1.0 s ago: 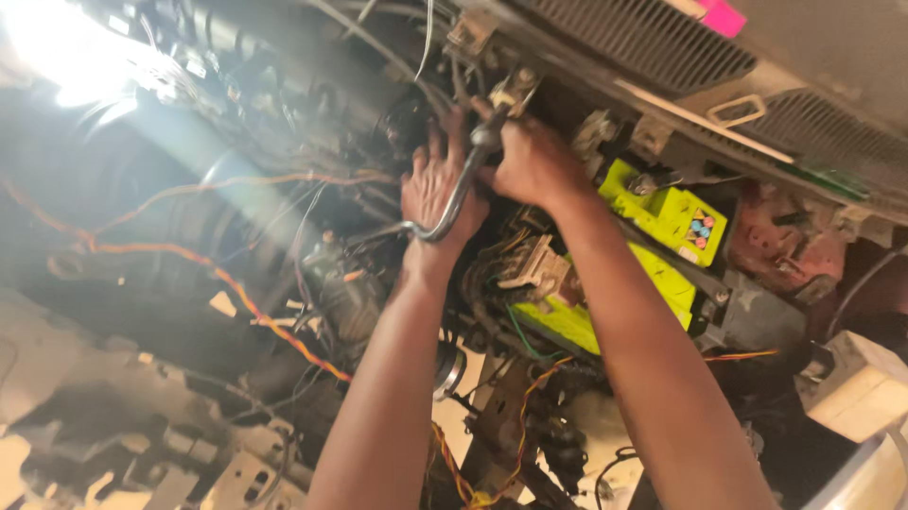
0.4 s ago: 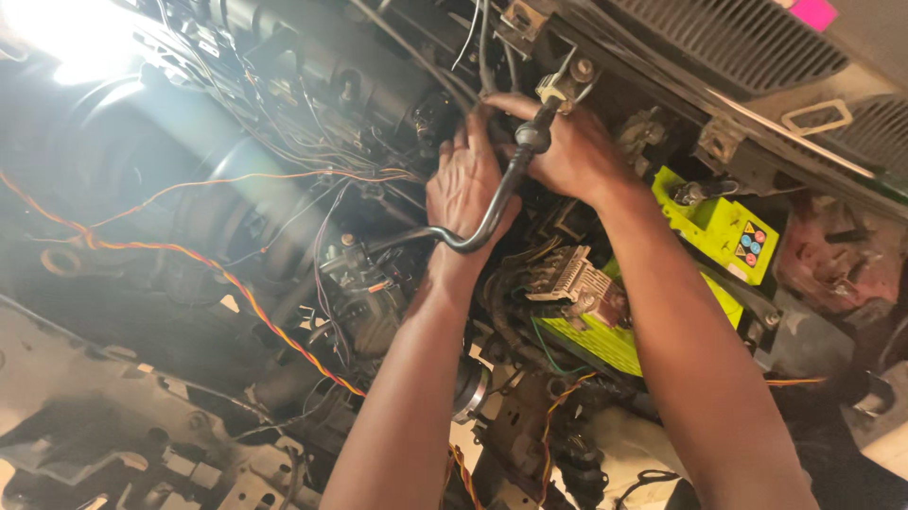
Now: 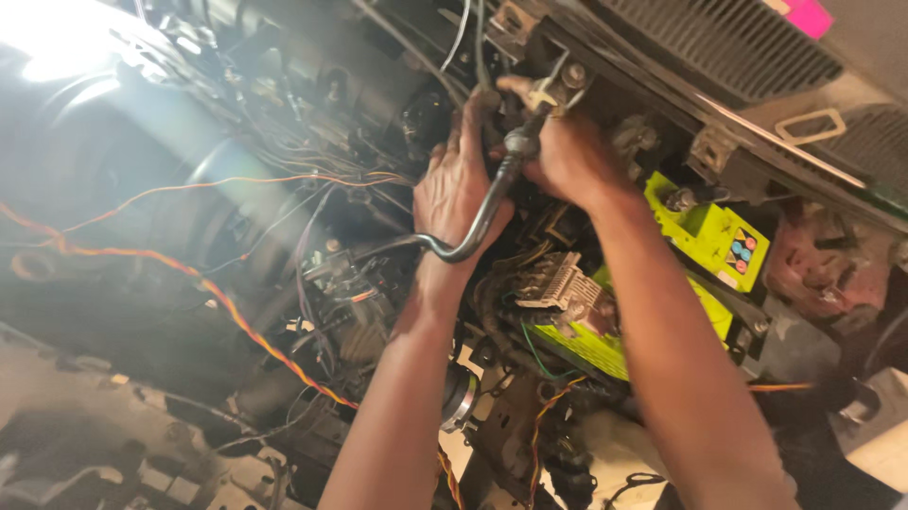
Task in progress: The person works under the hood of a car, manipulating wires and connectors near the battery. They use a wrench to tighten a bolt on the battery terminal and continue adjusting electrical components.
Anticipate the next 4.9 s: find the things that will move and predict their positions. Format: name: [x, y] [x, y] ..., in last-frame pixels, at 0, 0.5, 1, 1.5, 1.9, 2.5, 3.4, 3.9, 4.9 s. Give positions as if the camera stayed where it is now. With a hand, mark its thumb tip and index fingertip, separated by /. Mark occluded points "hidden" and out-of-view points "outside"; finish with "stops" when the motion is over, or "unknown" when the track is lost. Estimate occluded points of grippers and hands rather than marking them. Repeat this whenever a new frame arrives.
black wiring harness: [484, 300] [496, 291] [481, 291] [488, 297] [491, 295] [482, 274] [507, 223] stops
left hand: [493, 199]/[469, 102] [504, 320]/[475, 270] [486, 298]/[481, 279] [490, 302]/[484, 298] [483, 311]/[483, 311] [528, 325]/[495, 265] [507, 214]/[505, 205] [504, 218]/[493, 206] [504, 217]/[492, 210]
right hand: [493, 152]/[503, 79] [490, 157]/[503, 83] [492, 157]/[508, 85] [494, 156]/[510, 87] [496, 157]/[509, 87] [486, 159]/[521, 117] [493, 159]/[505, 144] [491, 157]/[503, 140] [512, 151]/[507, 147]

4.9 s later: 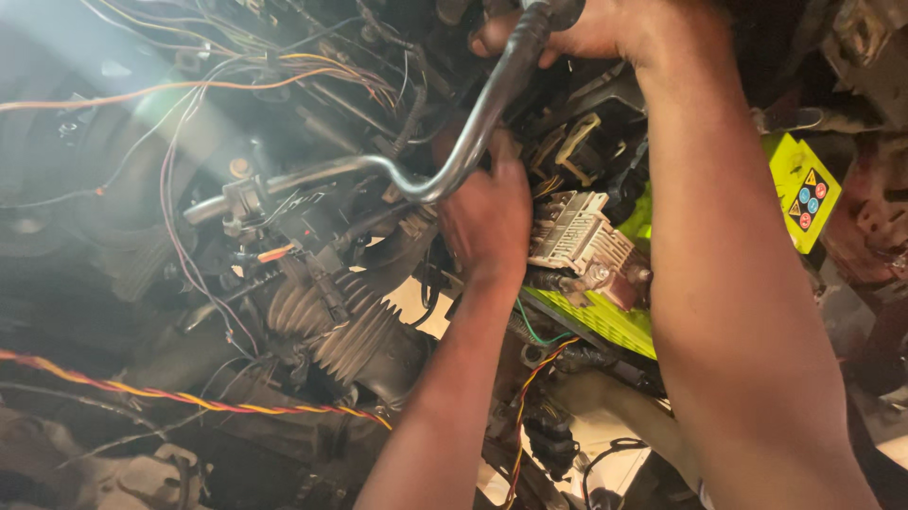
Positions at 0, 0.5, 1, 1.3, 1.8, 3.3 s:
right hand: [511, 43]/[504, 38] [486, 45]/[512, 31] [489, 54]/[531, 32] [511, 56]/[554, 32] [495, 38]/[499, 28] [487, 37]/[486, 29]

